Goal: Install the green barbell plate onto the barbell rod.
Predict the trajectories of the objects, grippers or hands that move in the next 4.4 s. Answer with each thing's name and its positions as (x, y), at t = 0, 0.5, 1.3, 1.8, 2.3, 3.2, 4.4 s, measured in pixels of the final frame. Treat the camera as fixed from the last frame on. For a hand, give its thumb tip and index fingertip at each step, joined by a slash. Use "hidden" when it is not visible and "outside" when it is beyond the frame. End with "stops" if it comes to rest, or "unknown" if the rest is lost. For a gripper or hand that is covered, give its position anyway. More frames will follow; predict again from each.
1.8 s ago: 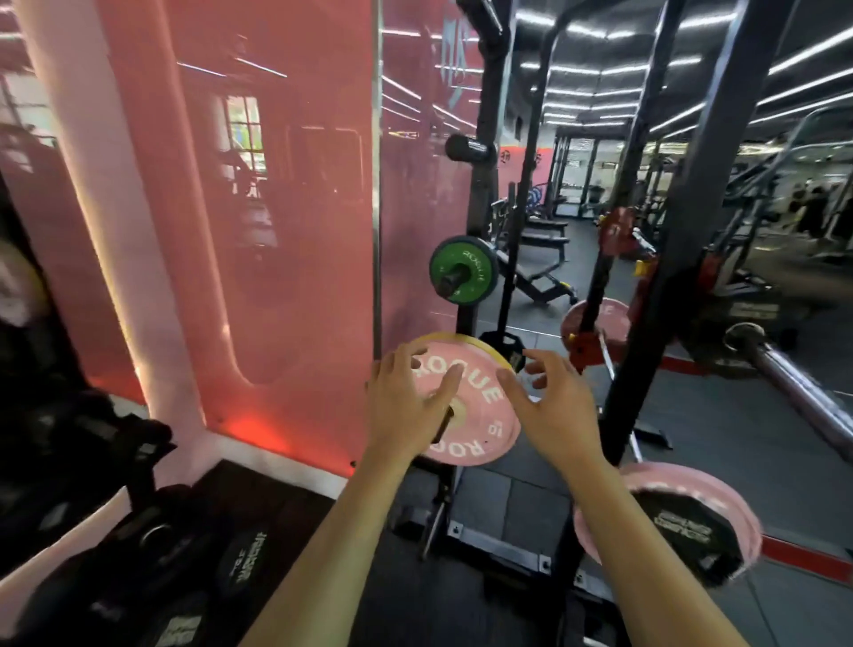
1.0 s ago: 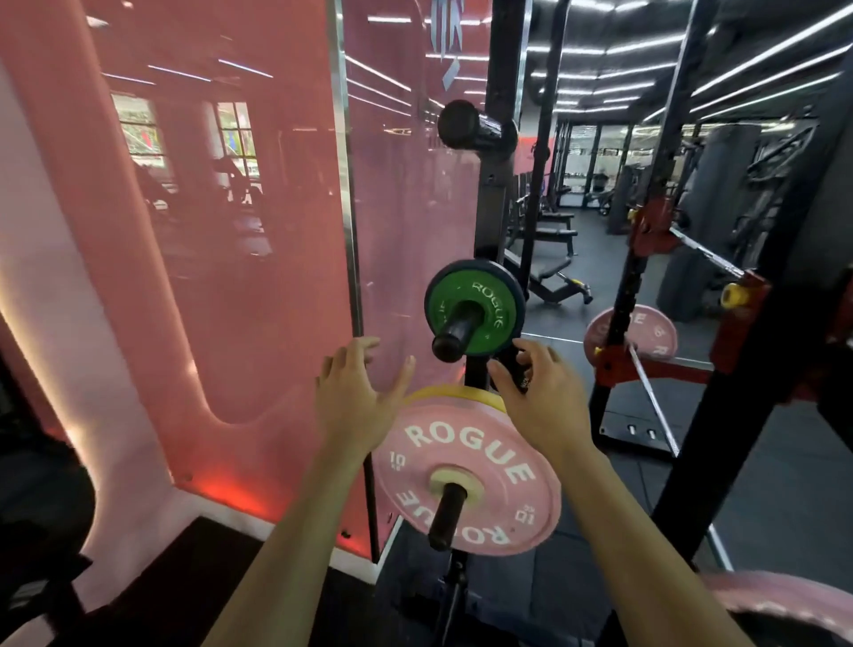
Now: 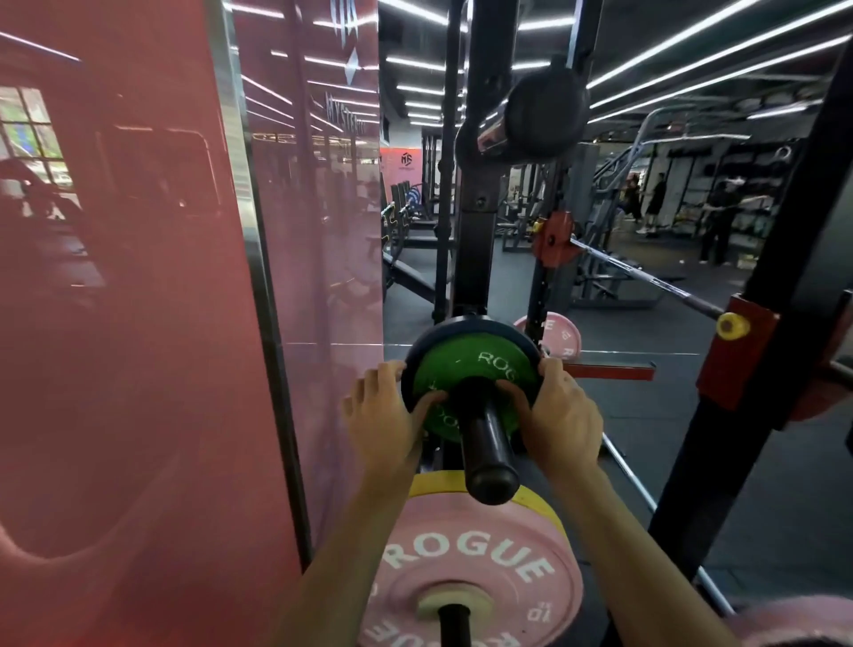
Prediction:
green barbell plate: (471, 387) (474, 395) (484, 435) outside hidden hidden outside
left hand: (442, 388)/(404, 376) (442, 391)/(414, 383) (445, 439)/(414, 439) outside unknown
right hand: (505, 375)/(540, 375) (506, 386)/(541, 382) (529, 430)/(557, 420) outside unknown

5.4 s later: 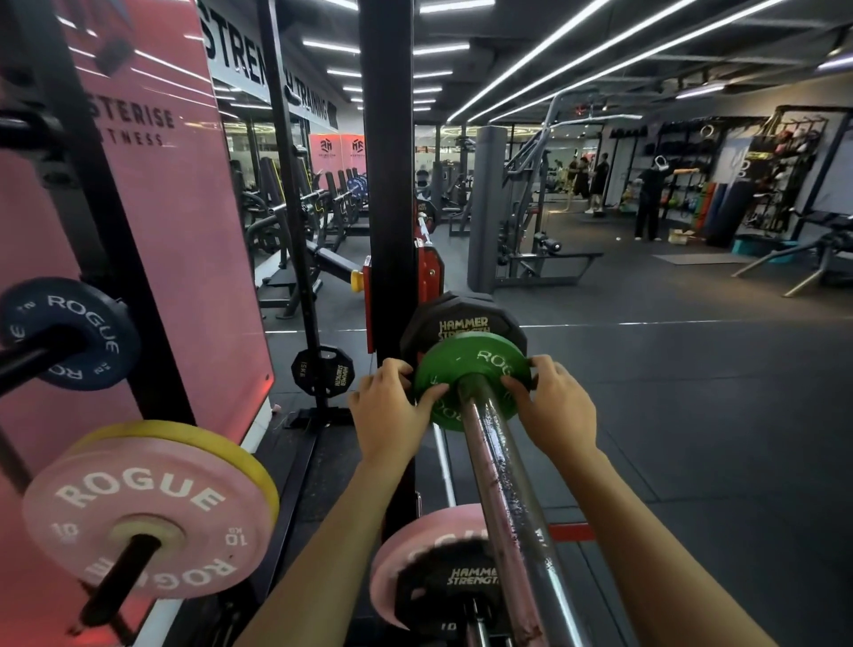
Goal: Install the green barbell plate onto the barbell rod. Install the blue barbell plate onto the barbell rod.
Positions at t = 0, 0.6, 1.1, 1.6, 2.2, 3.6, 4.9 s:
green barbell plate: (473, 380) (468, 362) (464, 354) stops
blue barbell plate: (64, 334) (64, 334) (64, 334) (64, 334) (64, 334) (64, 334) outside
left hand: (451, 382)/(410, 372) (444, 364)/(401, 361) (468, 423)/(430, 413) outside outside outside outside
right hand: (507, 374)/(532, 370) (502, 362)/(530, 362) (538, 413)/(561, 394) (617, 632)/(632, 570) outside outside/(33, 389) outside/(54, 365)

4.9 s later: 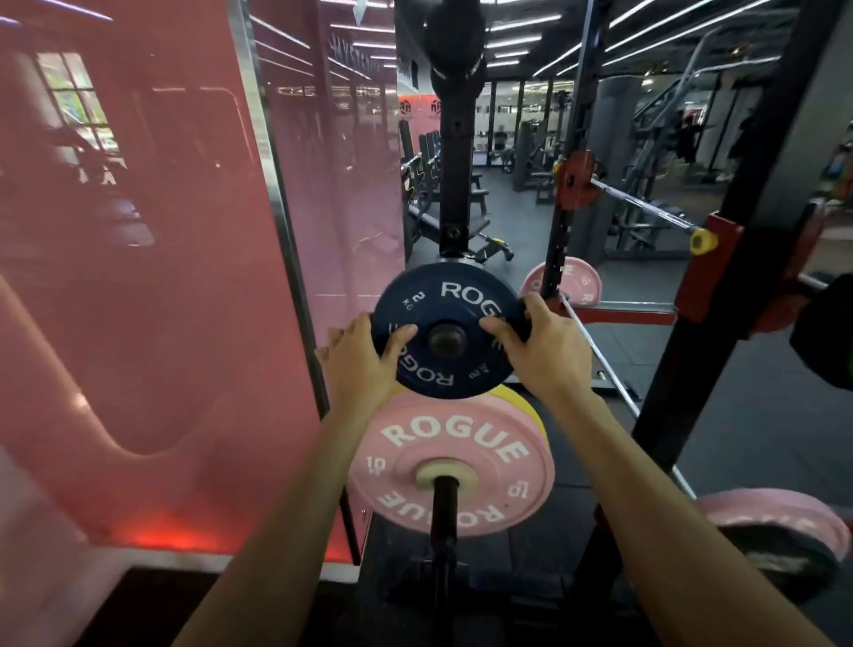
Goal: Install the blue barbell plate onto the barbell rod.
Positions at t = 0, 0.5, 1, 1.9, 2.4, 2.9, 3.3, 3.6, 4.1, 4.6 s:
blue barbell plate: (448, 331) (501, 492) outside outside outside outside outside outside outside outside
left hand: (411, 325)/(380, 338) (445, 510)/(381, 505) outside outside outside outside outside outside outside/(836, 316) outside
right hand: (484, 316)/(520, 316) (607, 513)/(636, 476) unknown

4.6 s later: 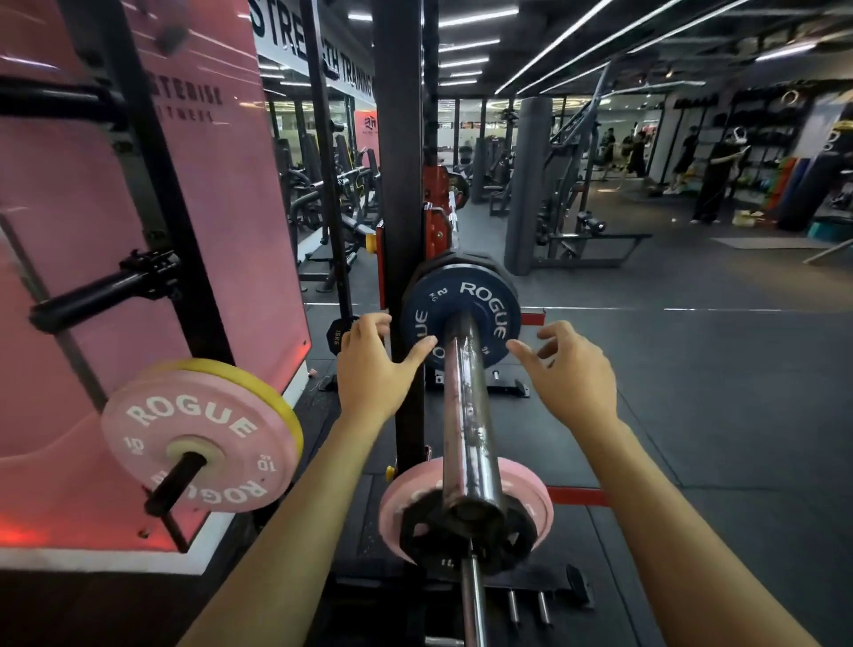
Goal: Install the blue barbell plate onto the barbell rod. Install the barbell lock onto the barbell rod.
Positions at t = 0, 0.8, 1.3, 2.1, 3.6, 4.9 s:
black barbell lock collar: (151, 272) (151, 272) (151, 272) (151, 272) (152, 272) outside
left hand: (432, 339)/(388, 321) (343, 580)/(294, 525) outside outside (144, 287)/(135, 252) outside
right hand: (513, 339)/(542, 333) (501, 566)/(538, 519) outside outside (161, 298)/(174, 266) outside

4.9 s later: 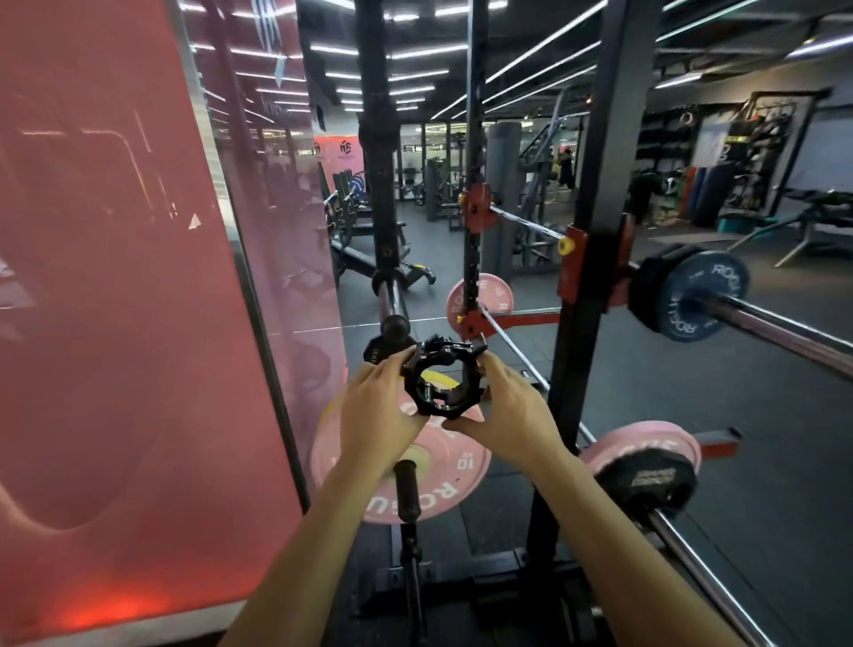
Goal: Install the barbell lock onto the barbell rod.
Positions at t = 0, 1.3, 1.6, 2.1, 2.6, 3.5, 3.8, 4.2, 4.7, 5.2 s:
black barbell lock collar: (444, 378) outside outside outside outside (755, 311) (728, 302) (722, 299) stops
left hand: (438, 411)/(419, 349) outside outside outside outside (753, 334)/(742, 290) (719, 324)/(715, 281) (716, 313)/(712, 280) (717, 315)/(705, 264) (699, 312)/(712, 267)
right hand: (450, 428)/(473, 362) outside outside outside outside (780, 339)/(782, 296) (754, 326)/(755, 289) (744, 310)/(739, 286) (733, 318)/(735, 268) (738, 327)/(735, 278)

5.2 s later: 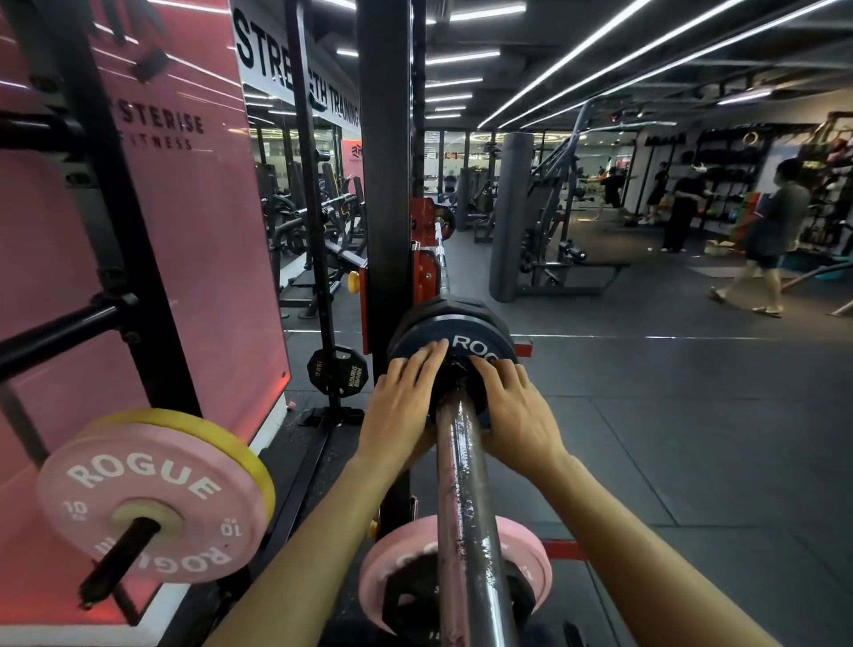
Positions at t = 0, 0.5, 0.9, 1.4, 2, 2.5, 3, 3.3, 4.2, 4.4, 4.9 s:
left hand: (424, 399)/(437, 339) (444, 405)/(440, 349) (444, 399)/(439, 352) (434, 414)/(432, 360) (449, 465)/(416, 398) outside/(426, 640) unknown
right hand: (467, 429)/(475, 358) (464, 430)/(472, 361) (463, 426)/(470, 364) (464, 423)/(469, 363) (476, 482)/(498, 404) outside unknown

